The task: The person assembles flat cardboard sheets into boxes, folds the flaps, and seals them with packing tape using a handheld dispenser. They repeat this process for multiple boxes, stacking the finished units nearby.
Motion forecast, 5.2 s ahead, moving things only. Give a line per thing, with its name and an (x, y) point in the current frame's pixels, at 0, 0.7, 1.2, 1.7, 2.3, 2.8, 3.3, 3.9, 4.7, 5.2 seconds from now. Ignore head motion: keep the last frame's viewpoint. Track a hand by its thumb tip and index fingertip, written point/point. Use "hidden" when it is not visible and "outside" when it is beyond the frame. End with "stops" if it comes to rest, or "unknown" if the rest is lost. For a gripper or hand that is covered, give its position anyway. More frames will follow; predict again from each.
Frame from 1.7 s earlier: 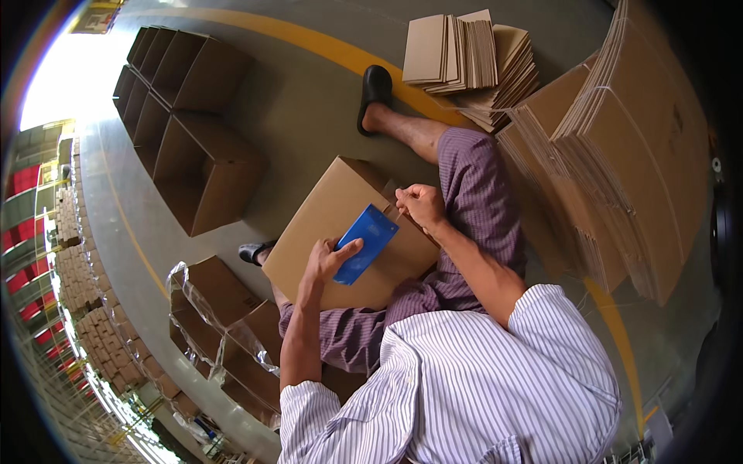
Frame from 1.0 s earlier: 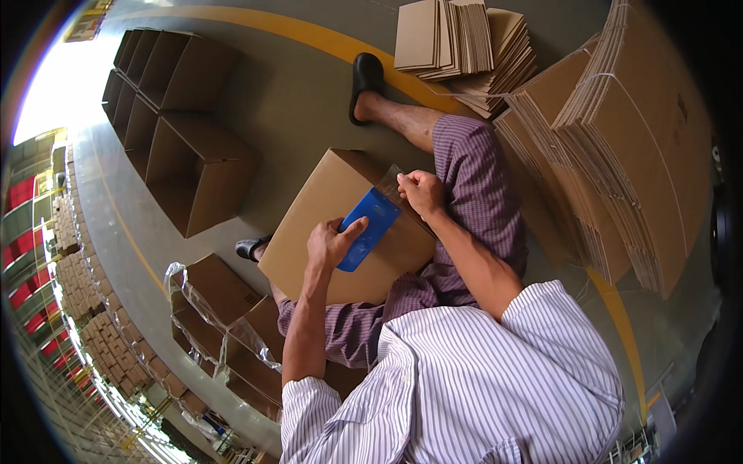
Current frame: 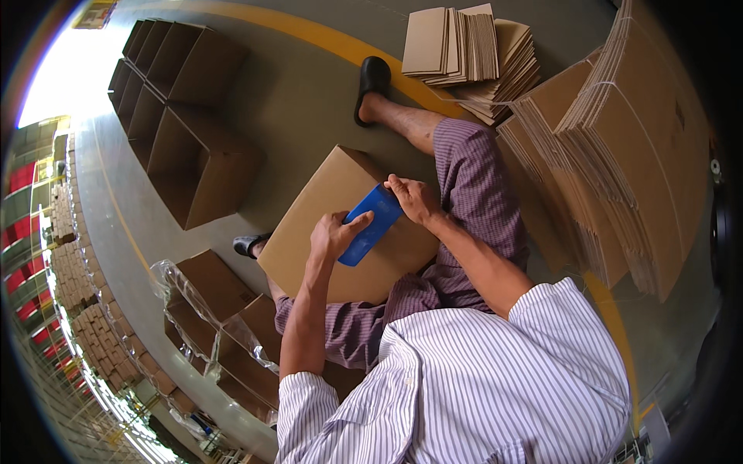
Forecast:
closed brown cardboard box: (345, 226) (342, 231) (345, 233) (343, 236) (337, 243) (330, 246) (331, 245) (334, 247) (317, 268) (314, 269)
blue packing tape dispenser: (369, 225) (369, 230) (314, 289) (316, 292) (321, 290) (321, 290) (320, 288) (319, 287) (288, 325) (290, 324)
left hand: (371, 215)/(354, 222) (369, 225)/(356, 232) (312, 287)/(303, 287) (314, 292)/(307, 289) (320, 288)/(313, 288) (321, 288)/(314, 289) (321, 285)/(312, 285) (321, 283)/(312, 287) (284, 332)/(280, 325) (287, 326)/(284, 322)
right hand: (389, 177)/(388, 187) (376, 171)/(382, 173) (374, 186)/(389, 175) (374, 186)/(392, 170) (326, 226)/(316, 202) (332, 209)/(328, 178) (351, 169)/(347, 141) (321, 218)/(316, 197) (327, 215)/(322, 197) (328, 214)/(324, 196)

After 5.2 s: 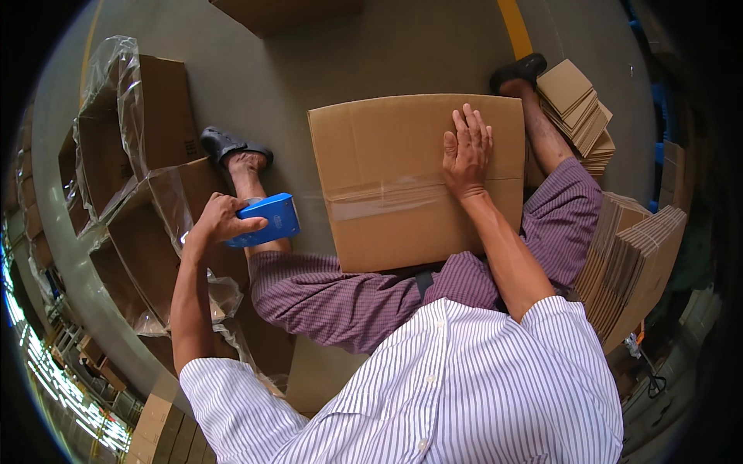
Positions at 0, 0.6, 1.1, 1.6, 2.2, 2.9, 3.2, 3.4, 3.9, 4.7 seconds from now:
closed brown cardboard box: (418, 182) (427, 181) (417, 108) (437, 114) (436, 117) (445, 113) (445, 114) (450, 112) (447, 110) (442, 109)
blue packing tape dispenser: (262, 220) (307, 200) (339, 196) (384, 191) (385, 191) (370, 197) (379, 180) (377, 174) (361, 170) (376, 174)
left hand: (264, 223)/(246, 212) (306, 205)/(295, 201) (337, 197)/(328, 193) (382, 200)/(372, 189) (384, 195)/(374, 190) (369, 189)/(357, 201) (398, 182)/(390, 173) (403, 179)/(386, 180) (377, 169)/(367, 169) (394, 172)/(384, 176)
right hand: (447, 133)/(455, 112) (508, 168)/(525, 163) (434, 56)/(454, 31) (368, 141)/(373, 100) (376, 165)/(373, 113) (388, 167)/(357, 130) (374, 162)/(359, 125) (373, 170)/(360, 129) (377, 152)/(369, 116) (431, 172)/(433, 136)

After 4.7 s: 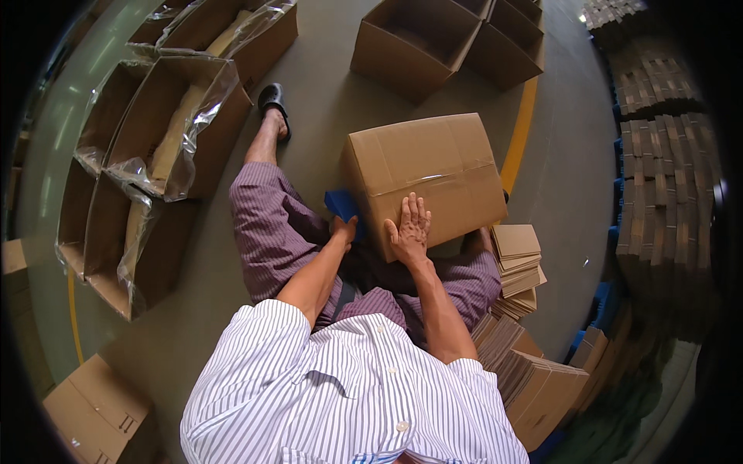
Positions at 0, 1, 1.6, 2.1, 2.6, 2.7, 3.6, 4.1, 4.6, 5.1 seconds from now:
closed brown cardboard box: (424, 184) (438, 183) (438, 185) (439, 188) (420, 180) (426, 182) (407, 131) (430, 153) (449, 168) (445, 167)
blue packing tape dispenser: (342, 210) (411, 200) (477, 178) (477, 137) (336, 113) (345, 116) (316, 146) (342, 141) (350, 151) (405, 188)
left hand: (356, 216)/(345, 217) (393, 202)/(409, 199) (460, 178)/(474, 178) (464, 147)/(477, 138) (334, 130)/(331, 117) (336, 135)/(334, 122) (323, 163)/(310, 148) (345, 162)/(338, 146) (346, 171)/(344, 155) (368, 190)/(401, 189)
right hand: (387, 221)/(406, 198) (377, 248)/(403, 235) (372, 248)/(384, 243) (374, 245)/(386, 238) (422, 229)/(441, 231) (429, 230)/(450, 230) (435, 200)/(464, 189) (420, 226)/(457, 219) (427, 213)/(435, 198) (420, 231)/(460, 211)

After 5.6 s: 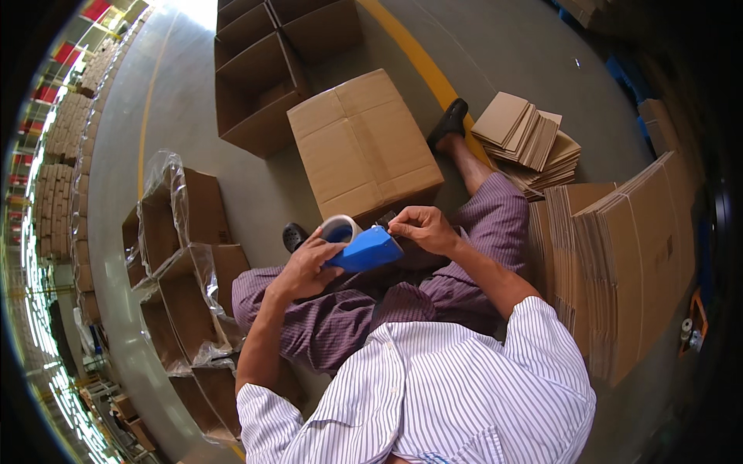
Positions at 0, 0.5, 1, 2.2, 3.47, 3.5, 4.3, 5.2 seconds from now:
blue packing tape dispenser: (360, 248) (298, 259) (310, 250) (304, 252) (298, 247) (298, 247) (296, 247) (332, 149)
left hand: (337, 272)/(349, 247) (291, 262)/(278, 263) (304, 251)/(292, 252) (305, 252)/(287, 253) (296, 250)/(284, 245) (296, 250)/(284, 245) (304, 239)/(289, 240) (331, 169)/(323, 155)
right hand: (394, 229)/(390, 227) (457, 182)/(458, 187) (457, 167)/(461, 176) (404, 223)/(400, 223) (428, 192)/(428, 204) (428, 192)/(428, 204) (426, 192)/(426, 206) (409, 206)/(416, 203)

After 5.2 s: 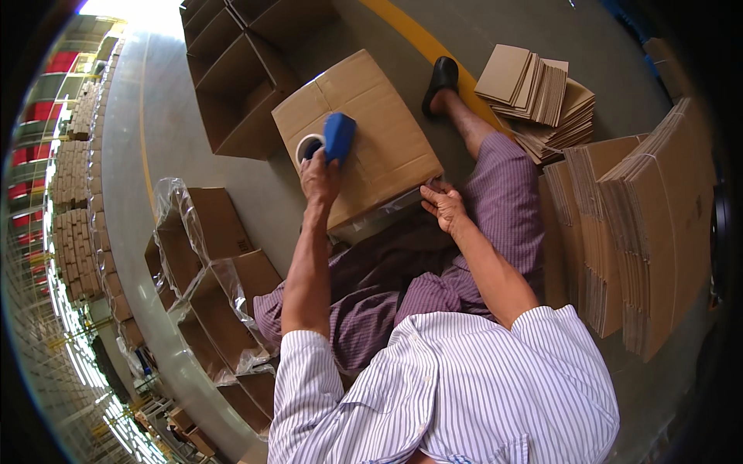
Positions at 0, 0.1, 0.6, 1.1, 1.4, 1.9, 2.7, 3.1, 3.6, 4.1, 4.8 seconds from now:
left hand: (333, 162)/(322, 149) (336, 157)/(325, 141) (381, 208)/(371, 195) (385, 206)/(374, 192) (361, 216)/(349, 203) (339, 222)/(335, 214) (348, 219)/(349, 213) (330, 215)/(342, 210) (340, 215)/(352, 210) (319, 201)/(343, 202) (339, 201)/(324, 204)
right hand: (422, 187)/(430, 181) (421, 189)/(431, 180) (422, 190)/(433, 182) (412, 206)/(415, 195) (421, 183)/(413, 170) (453, 165)/(456, 159) (443, 169)/(444, 168) (443, 141)/(454, 146) (448, 142)/(440, 143) (439, 139)/(440, 152) (431, 141)/(433, 155)

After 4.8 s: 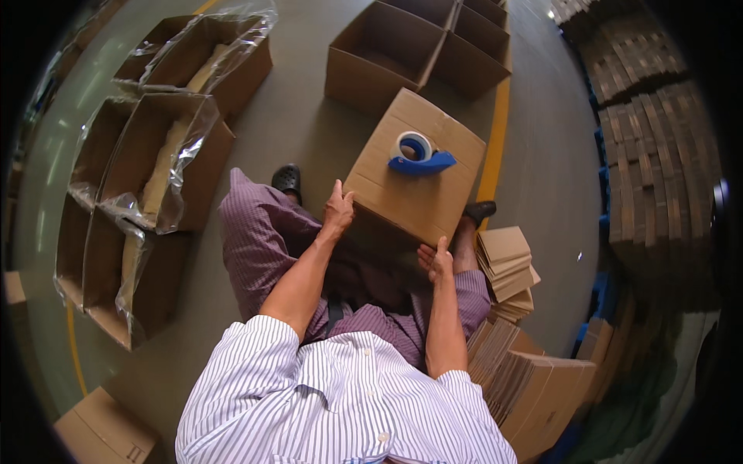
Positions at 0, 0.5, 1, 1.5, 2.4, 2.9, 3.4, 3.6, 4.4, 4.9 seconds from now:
closed brown cardboard box: (413, 171) (413, 171) (413, 171) (413, 171) (413, 171) (413, 171) (412, 175) (411, 173) (415, 178) (388, 169)
blue packing tape dispenser: (419, 157) (419, 157) (419, 157) (419, 157) (419, 157) (419, 157) (419, 157) (419, 157) (419, 157) (360, 161)
left hand: (350, 191)/(336, 177) (347, 225)/(348, 190) (423, 259)/(440, 240) (375, 215)/(360, 180) (395, 232)/(388, 193) (345, 202)/(339, 176) (337, 210)/(340, 182) (336, 211)/(337, 182) (370, 178)/(369, 152) (343, 174)/(348, 163)
right hand: (445, 235)/(430, 241) (443, 241)/(435, 252) (441, 241)/(437, 246) (425, 247)/(447, 250) (411, 238)/(447, 233) (426, 251)/(437, 247) (427, 254)/(434, 252) (427, 253)/(435, 251) (447, 252)/(434, 249) (390, 224)/(386, 229)

